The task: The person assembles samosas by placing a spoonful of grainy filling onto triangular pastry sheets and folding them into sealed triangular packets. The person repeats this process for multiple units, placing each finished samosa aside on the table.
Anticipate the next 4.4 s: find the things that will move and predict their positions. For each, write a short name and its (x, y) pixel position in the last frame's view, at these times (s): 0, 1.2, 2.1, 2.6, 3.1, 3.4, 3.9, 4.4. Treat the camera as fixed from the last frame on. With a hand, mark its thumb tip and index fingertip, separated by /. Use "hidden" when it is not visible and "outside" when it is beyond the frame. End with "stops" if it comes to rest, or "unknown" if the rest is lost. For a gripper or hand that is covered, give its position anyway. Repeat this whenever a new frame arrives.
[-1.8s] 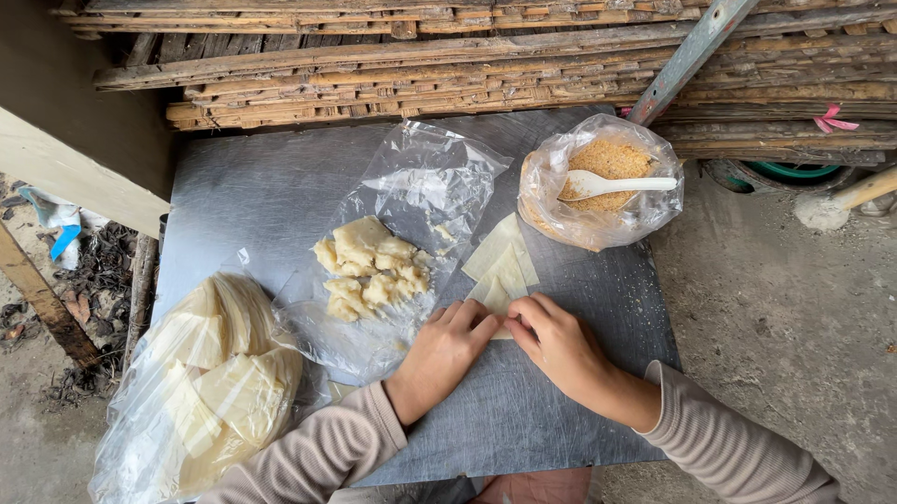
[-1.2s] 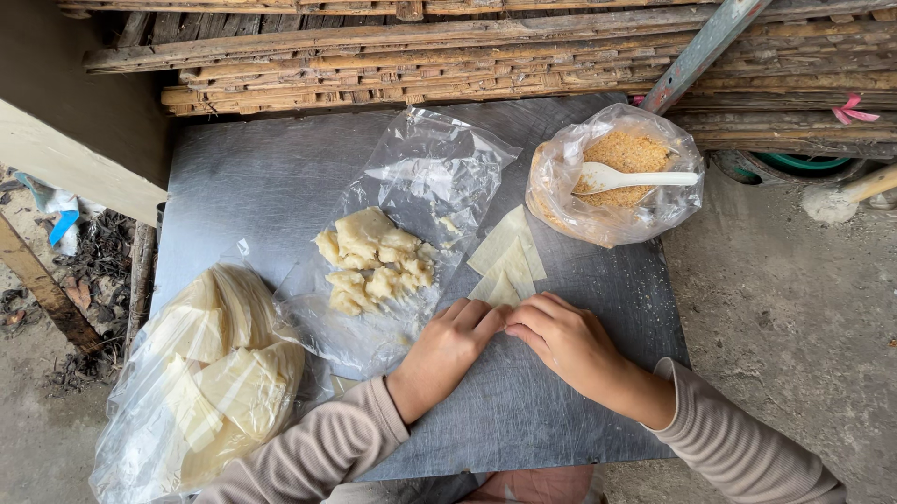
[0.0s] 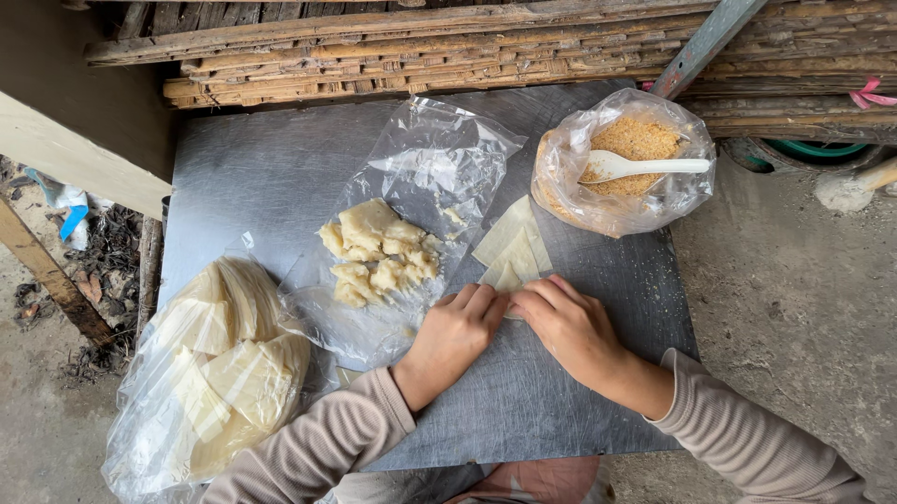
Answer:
pale pastry wrapper: (509, 294) (507, 293) (502, 279) (507, 276) (504, 276) (505, 271) (508, 265) (579, 308)
left hand: (487, 317)/(499, 296) (485, 314)/(494, 289) (482, 308)/(497, 277) (484, 306)/(498, 264) (491, 312)/(501, 273) (495, 310)/(505, 267) (485, 305)/(503, 260) (477, 324)/(492, 296)
right hand: (516, 311)/(518, 296) (514, 304)/(517, 286) (519, 289)/(514, 272) (516, 283)/(515, 266) (520, 290)/(515, 273) (513, 287)/(515, 273) (515, 278)/(519, 263) (593, 318)/(595, 302)

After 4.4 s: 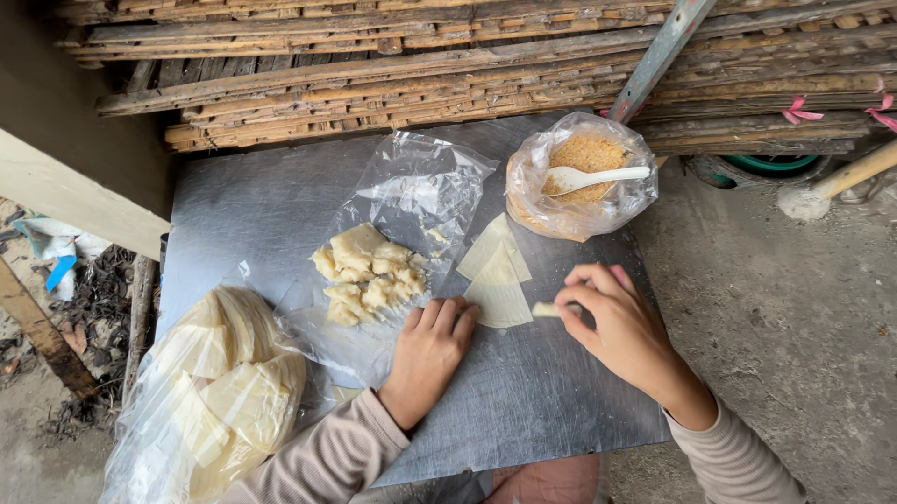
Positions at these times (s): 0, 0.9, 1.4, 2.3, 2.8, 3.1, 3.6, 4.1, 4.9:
white plastic spoon: (593, 176) (588, 173) (581, 198) (629, 169) (577, 301) (519, 346) (512, 348) (597, 265) (570, 194)
pale pastry wrapper: (552, 309) (568, 335) stops
pale pastry wrapper: (498, 294) (512, 309) (506, 343) (486, 343) stops
left hand: (459, 331)/(471, 303) (487, 331)/(487, 315) (478, 373)/(489, 362) (453, 374)/(462, 361) (454, 377)/(461, 364) (460, 378)/(462, 365) (459, 375)/(461, 364) (463, 372)/(489, 349) (464, 383)/(483, 357)
right hand: (564, 316)/(563, 301) (621, 178)/(629, 170) (616, 190)/(614, 189) (696, 161)/(678, 155) (635, 300)/(617, 290) (567, 355)/(550, 338) (568, 374)/(548, 355) (670, 287)/(652, 282) (538, 352)/(544, 327)

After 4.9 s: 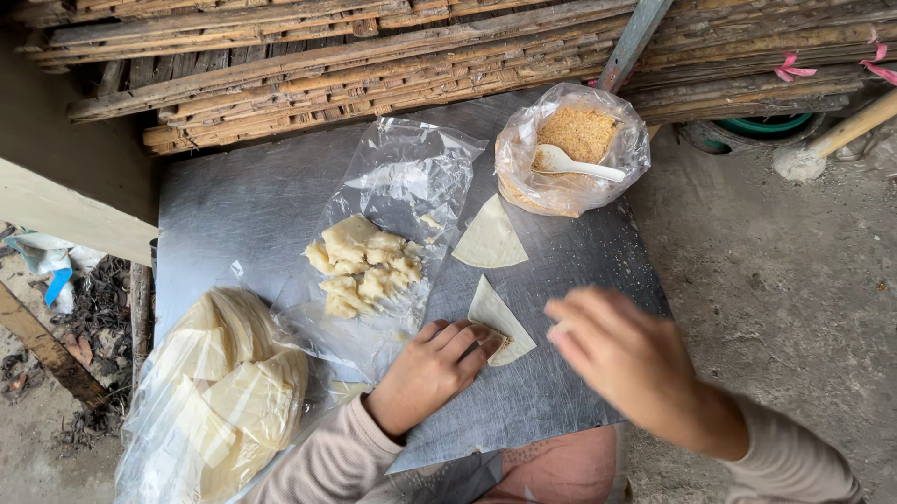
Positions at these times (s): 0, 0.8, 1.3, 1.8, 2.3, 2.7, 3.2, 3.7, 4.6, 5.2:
pale pastry wrapper: (499, 325) (489, 318) (488, 321) (487, 319) (486, 321) (486, 312) (487, 303) stops
left hand: (476, 366)/(494, 339) (474, 364)/(487, 343) (473, 362)/(481, 342) (470, 364)/(477, 343) (474, 368)/(480, 340) (488, 343)/(481, 332) (483, 313)/(476, 306) (489, 335)/(483, 315) (481, 335)/(480, 323) (477, 329)/(478, 317)
right hand: (549, 331)/(553, 305) (499, 355)/(494, 337) (503, 373)/(498, 352) (506, 370)/(502, 346) (513, 355)/(505, 342) (503, 333)/(504, 325) (498, 310)/(501, 305) (501, 313)/(506, 305) (497, 333)/(496, 321) (498, 332)/(494, 315)

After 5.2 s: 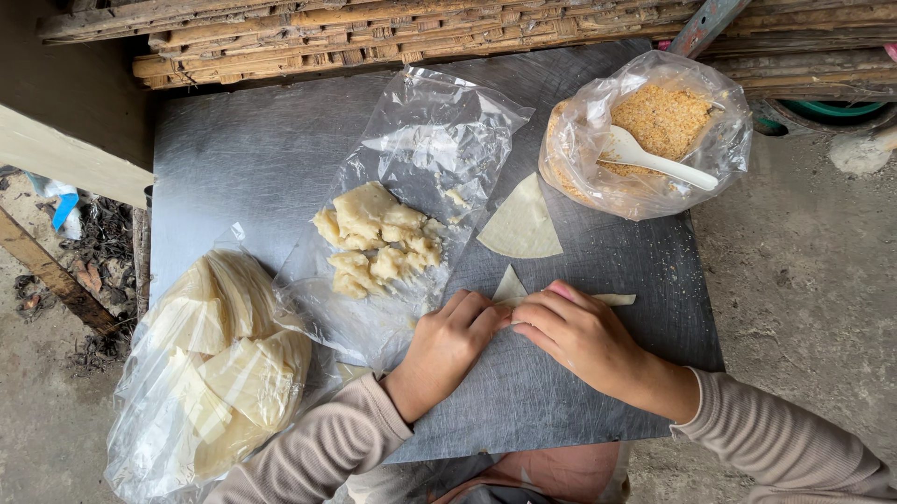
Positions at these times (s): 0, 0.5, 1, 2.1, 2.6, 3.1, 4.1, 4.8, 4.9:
pale pastry wrapper: (510, 300) (511, 293) (510, 294) (509, 291) (509, 287) (506, 286) stops
left hand: (497, 327)/(501, 314) (489, 329)/(503, 310) (489, 324)/(497, 304) (487, 321)/(499, 298) (491, 317)/(500, 280) (489, 310)/(499, 286) (484, 309)/(500, 277) (493, 306)/(506, 273) (495, 307)/(506, 272)
right hand: (520, 332)/(518, 314) (521, 320)/(519, 309) (518, 321)/(516, 308) (523, 310)/(514, 298) (518, 310)/(518, 292) (518, 304)/(514, 283) (517, 303)/(517, 282) (512, 294)/(519, 278) (516, 290)/(520, 276)

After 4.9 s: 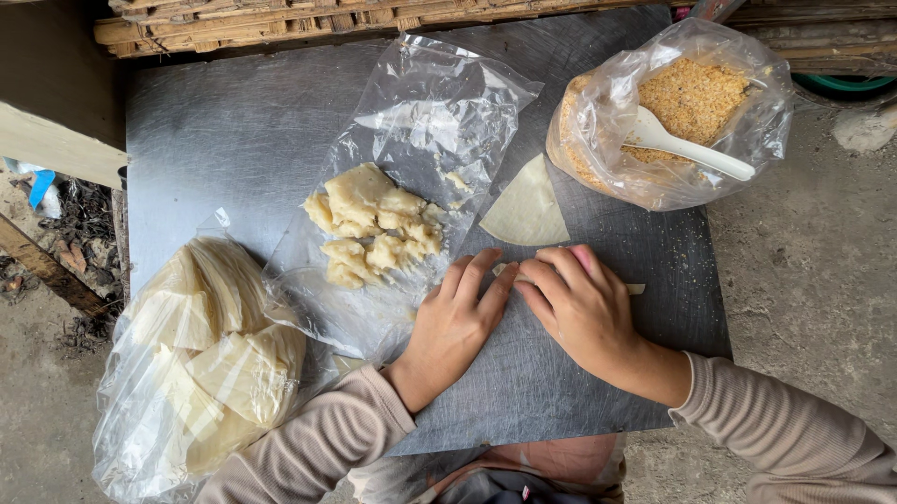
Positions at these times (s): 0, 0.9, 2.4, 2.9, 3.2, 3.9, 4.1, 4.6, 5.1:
white plastic spoon: (684, 147) (684, 147) (735, 106) (689, 100) (734, 95) (586, 314) (581, 330) (756, 253) (699, 115)
pale pastry wrapper: (513, 273) (523, 261) (630, 284) stops
pale pastry wrapper: (526, 210) (526, 210) (549, 211) (556, 228) (557, 309) (561, 322) stops
left hand: (499, 300)/(512, 264) (502, 299)/(511, 266) (535, 247)/(532, 228) (530, 246)/(531, 236) (543, 329)/(550, 310) (505, 355)/(516, 339) (509, 355)/(512, 342) (516, 350)/(516, 341) (520, 363)/(539, 341)
right hand: (521, 282)/(526, 268) (525, 277)/(533, 256) (760, 122)/(773, 113) (757, 96)/(730, 86) (833, 98)/(802, 89) (645, 328)/(625, 316) (643, 366)/(632, 348) (854, 338)/(841, 336) (797, 96)/(761, 92)

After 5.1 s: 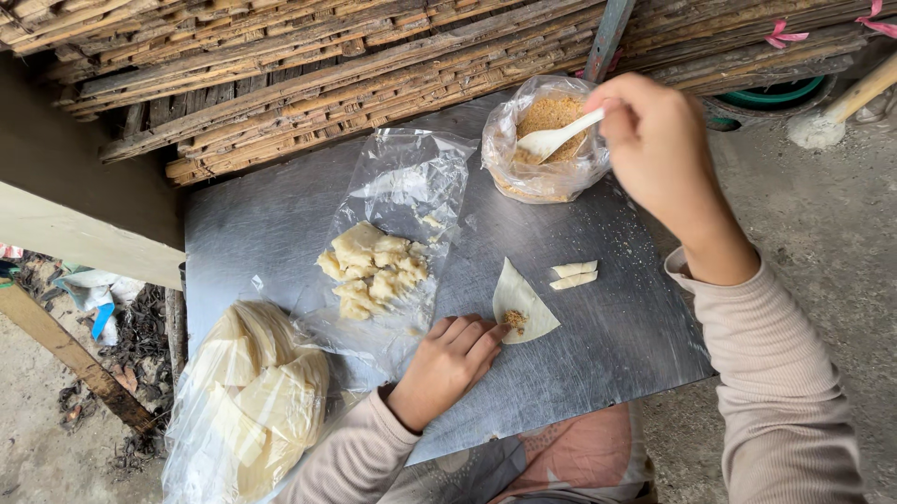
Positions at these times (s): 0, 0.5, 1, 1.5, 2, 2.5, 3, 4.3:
white plastic spoon: (563, 133) (610, 224) (548, 312) (546, 306) (623, 161) (562, 147) stops
right hand: (612, 106)/(592, 109) (684, 211)/(664, 211) (592, 319)/(587, 312) (595, 312)/(586, 304) (704, 158)/(688, 158) (610, 160)/(619, 138) (547, 336)/(555, 322) (530, 350)/(522, 331)

